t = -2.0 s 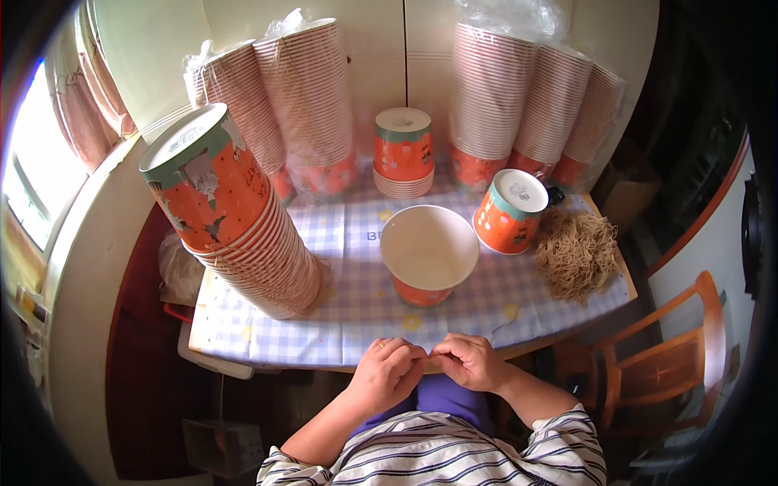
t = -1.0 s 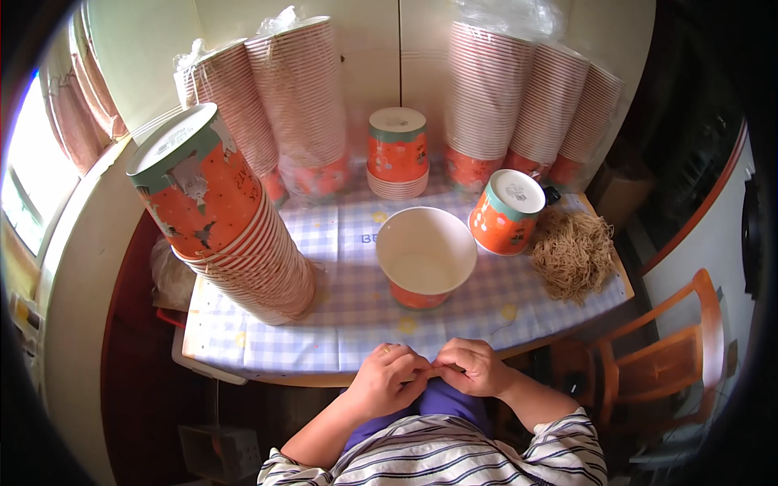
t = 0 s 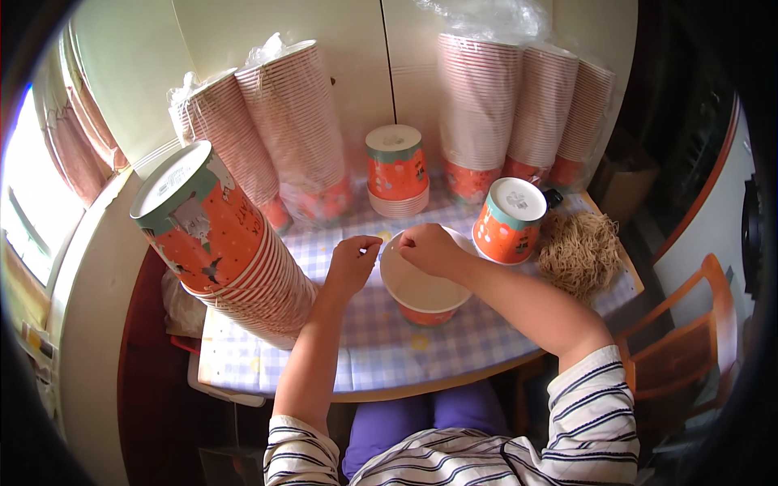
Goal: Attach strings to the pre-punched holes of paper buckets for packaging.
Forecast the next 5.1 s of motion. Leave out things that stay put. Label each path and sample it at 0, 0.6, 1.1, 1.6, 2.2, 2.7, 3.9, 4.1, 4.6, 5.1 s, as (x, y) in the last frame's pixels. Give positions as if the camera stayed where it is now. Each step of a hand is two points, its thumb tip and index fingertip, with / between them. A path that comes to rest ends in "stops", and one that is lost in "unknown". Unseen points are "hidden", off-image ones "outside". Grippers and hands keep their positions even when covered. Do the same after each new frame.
orange paper bucket with white interior: (427, 278) (427, 278) (427, 278) (435, 290) (429, 298) (427, 300) (423, 294) (419, 294) (404, 288) (384, 288)
piece of jute string: (399, 247) (396, 244) (394, 243) (390, 282) (401, 341) (392, 349) (394, 348) (386, 340) stops
left hand: (378, 244)/(379, 241) (386, 245)/(388, 243) (393, 249)/(396, 246) (384, 276)/(386, 280) (386, 343)/(390, 344) (393, 359)/(397, 359) (392, 357)/(388, 334) (388, 349)/(387, 335) (382, 350)/(382, 349) (385, 352)/(387, 353)
right hand: (404, 248)/(406, 250) (404, 240)/(407, 245) (401, 245)/(404, 248) (407, 275)/(406, 269) (412, 365)/(411, 361) (411, 364)/(411, 359) (407, 367)/(411, 363) (405, 369)/(408, 365) (392, 346)/(392, 340) (393, 351)/(385, 349)

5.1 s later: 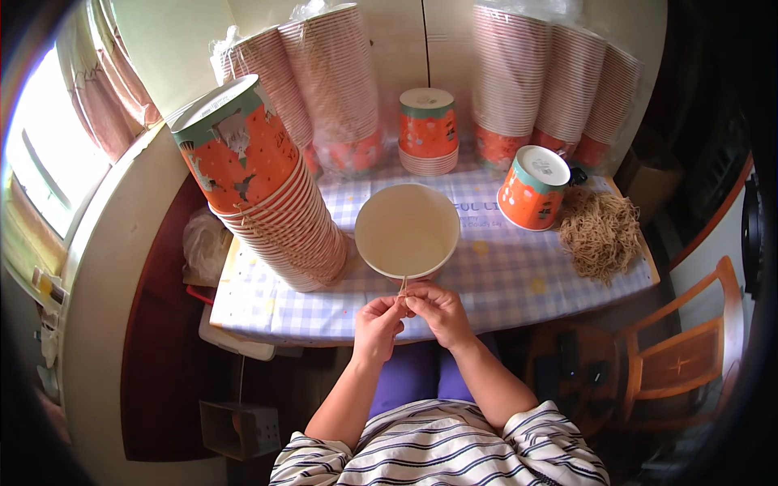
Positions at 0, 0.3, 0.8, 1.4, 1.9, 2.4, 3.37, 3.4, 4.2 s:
left hand: (402, 300)/(404, 301) (405, 302)/(397, 293) (403, 304)/(399, 293) (396, 299)/(391, 293) (411, 297)/(401, 276) (404, 289)/(403, 284) (390, 286)/(394, 287) stops
right hand: (410, 297)/(402, 296) (416, 292)/(406, 290) (412, 291)/(403, 291) (413, 283)/(406, 280) (416, 283)/(411, 281) (419, 279)/(412, 281) (406, 284)/(401, 283) stops

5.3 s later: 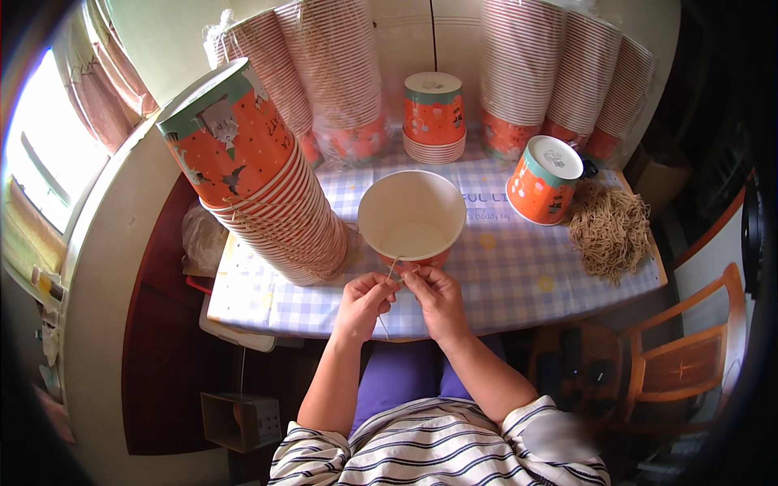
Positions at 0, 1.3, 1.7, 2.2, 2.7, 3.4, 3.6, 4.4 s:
piece of jute string: (388, 282) (397, 290) (397, 291) (398, 292) (415, 310) (423, 309) (414, 306) (418, 318)
left hand: (390, 280)/(394, 286) (389, 298)/(396, 300) (396, 302)/(404, 301) (397, 314)/(403, 313) (422, 345)/(424, 341) (427, 350)/(427, 338) (394, 308)/(389, 288) (409, 266)/(419, 247)
right hand: (408, 273)/(401, 274) (401, 281)/(398, 285) (411, 280)/(405, 282) (394, 301)/(391, 301) (406, 268)/(402, 271) (412, 260)/(410, 264) (422, 271)/(417, 270) (411, 267)/(411, 272)

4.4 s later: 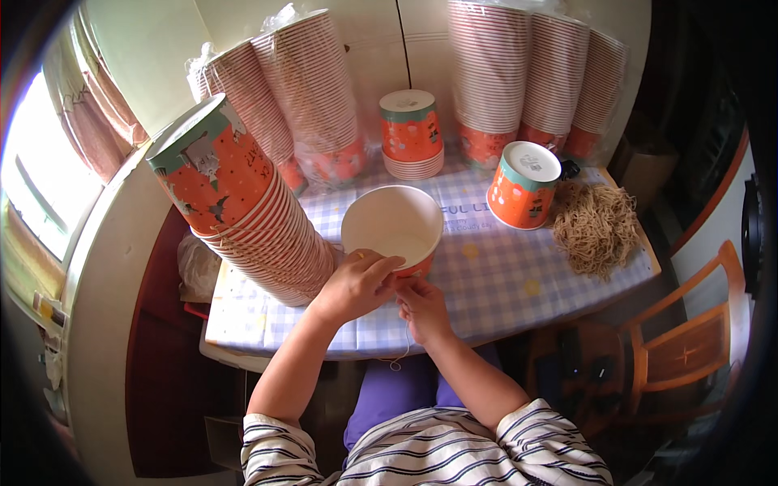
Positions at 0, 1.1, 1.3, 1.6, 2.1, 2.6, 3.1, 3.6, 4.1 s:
orange paper bucket with white interior: (393, 233) (431, 235) stops
piece of jute string: (406, 330) (474, 290) (476, 299) (468, 296) (419, 330) (429, 327) (457, 317) (420, 338) (424, 343)
left hand: (392, 281)/(399, 262) (447, 328)/(440, 298) (472, 324)/(472, 301) (412, 340)/(419, 351) (412, 320)/(425, 339) (403, 341)/(418, 357) (414, 339)/(423, 353) (406, 332)/(421, 346) (413, 336)/(424, 347)
right hand: (395, 282)/(396, 287) (498, 238)/(484, 237) (499, 253)/(488, 255) (507, 240)/(498, 245) (412, 352)/(406, 316) (441, 312)/(443, 310) (415, 360)/(400, 327) (427, 342)/(423, 335) (431, 346)/(427, 342)

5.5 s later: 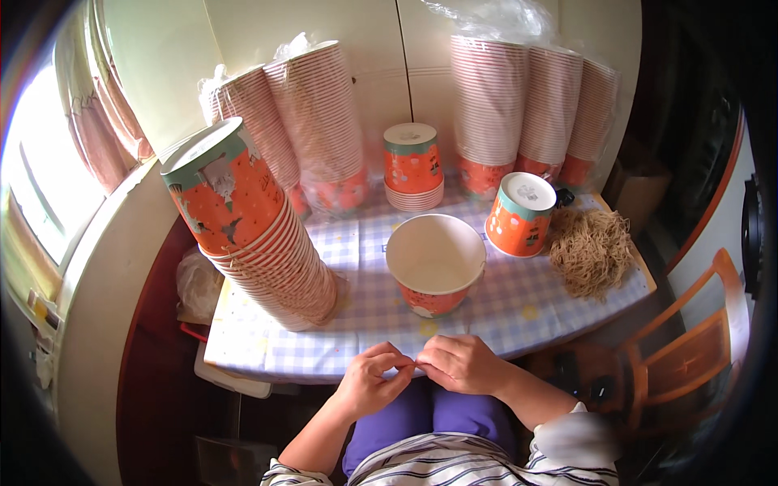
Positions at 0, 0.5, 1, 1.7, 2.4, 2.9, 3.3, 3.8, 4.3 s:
orange paper bucket with white interior: (435, 264) (435, 264) (429, 265) (426, 280) (425, 282) (441, 293) (441, 293) (441, 293) (445, 283)
piece of jute string: (416, 362) (428, 342) (462, 236) (452, 253) (445, 256) (414, 295) (413, 297) (407, 290) (389, 301)
left hand: (409, 372)/(412, 363) (416, 349)/(421, 343) (386, 252)/(383, 246) (384, 258)/(384, 259) (389, 242)/(374, 260) (376, 284)/(382, 284) (383, 285)/(384, 280) (389, 282)/(390, 279) (379, 308)/(382, 312)
right hand: (424, 366)/(422, 359) (434, 347)/(434, 339) (458, 230)/(460, 231) (457, 252)/(458, 254) (453, 256)/(456, 255) (413, 272)/(412, 269) (406, 276)/(401, 276) (401, 276)/(399, 277) (406, 328)/(419, 307)

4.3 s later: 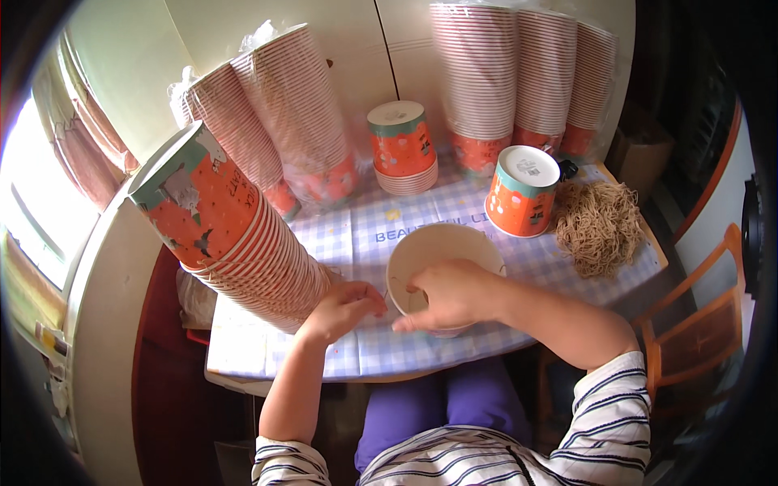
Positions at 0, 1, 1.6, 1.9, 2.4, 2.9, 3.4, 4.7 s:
orange paper bucket with white interior: (445, 275) (422, 278) (419, 286) (421, 287) (421, 288) (421, 287) (399, 278) (389, 278)
piece of jute string: (388, 295) (386, 310) (377, 313) (384, 313) (384, 315) (405, 305) (395, 319) (384, 300)
left hand: (377, 304)/(381, 307) (390, 312)/(396, 308) (378, 324)/(385, 318) (381, 324)/(387, 319) (383, 327)/(389, 320) (388, 344)/(382, 340) stops
right hand: (405, 326)/(420, 301) (390, 313)/(379, 311) (410, 306)/(407, 302) (400, 314)/(394, 310) (401, 317)/(400, 313) (411, 354)/(412, 350) (404, 332)/(400, 327) (401, 330)/(393, 329)

